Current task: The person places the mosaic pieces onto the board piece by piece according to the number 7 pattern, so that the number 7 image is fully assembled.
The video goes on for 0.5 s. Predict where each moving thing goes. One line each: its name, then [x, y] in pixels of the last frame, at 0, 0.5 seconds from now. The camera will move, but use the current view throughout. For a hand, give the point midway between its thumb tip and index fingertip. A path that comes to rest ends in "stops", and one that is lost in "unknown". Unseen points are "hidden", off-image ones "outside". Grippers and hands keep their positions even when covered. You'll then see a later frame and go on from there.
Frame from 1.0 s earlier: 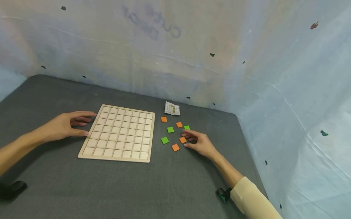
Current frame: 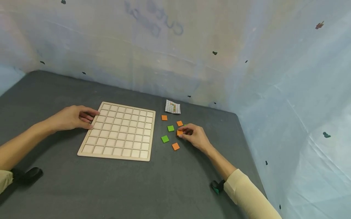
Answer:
orange square tile: [180, 133] [167, 124]
right hand: [176, 134] [164, 124]

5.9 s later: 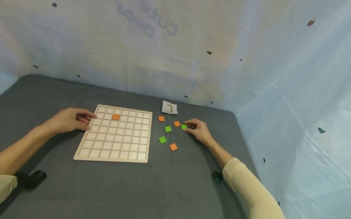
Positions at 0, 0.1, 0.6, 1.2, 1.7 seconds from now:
green square tile: [184, 127] [184, 127] [182, 120] [170, 116] [155, 113]
right hand: [182, 127] [182, 127] [180, 121] [167, 117] [152, 114]

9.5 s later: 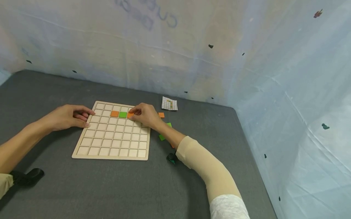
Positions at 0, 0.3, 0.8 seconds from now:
right hand: [126, 116] [126, 116] [136, 114]

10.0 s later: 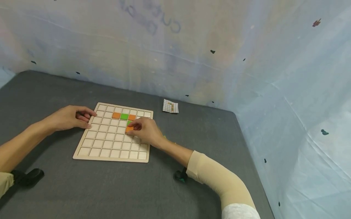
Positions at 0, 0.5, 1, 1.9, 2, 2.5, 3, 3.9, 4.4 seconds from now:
green square tile: hidden [164, 139] [164, 139] [164, 139] [164, 139] [164, 139] [164, 139] [162, 137] [154, 131]
right hand: [125, 130] [125, 131] [125, 131] [146, 130] [150, 131] [159, 136] [161, 139] [160, 137] [151, 133]

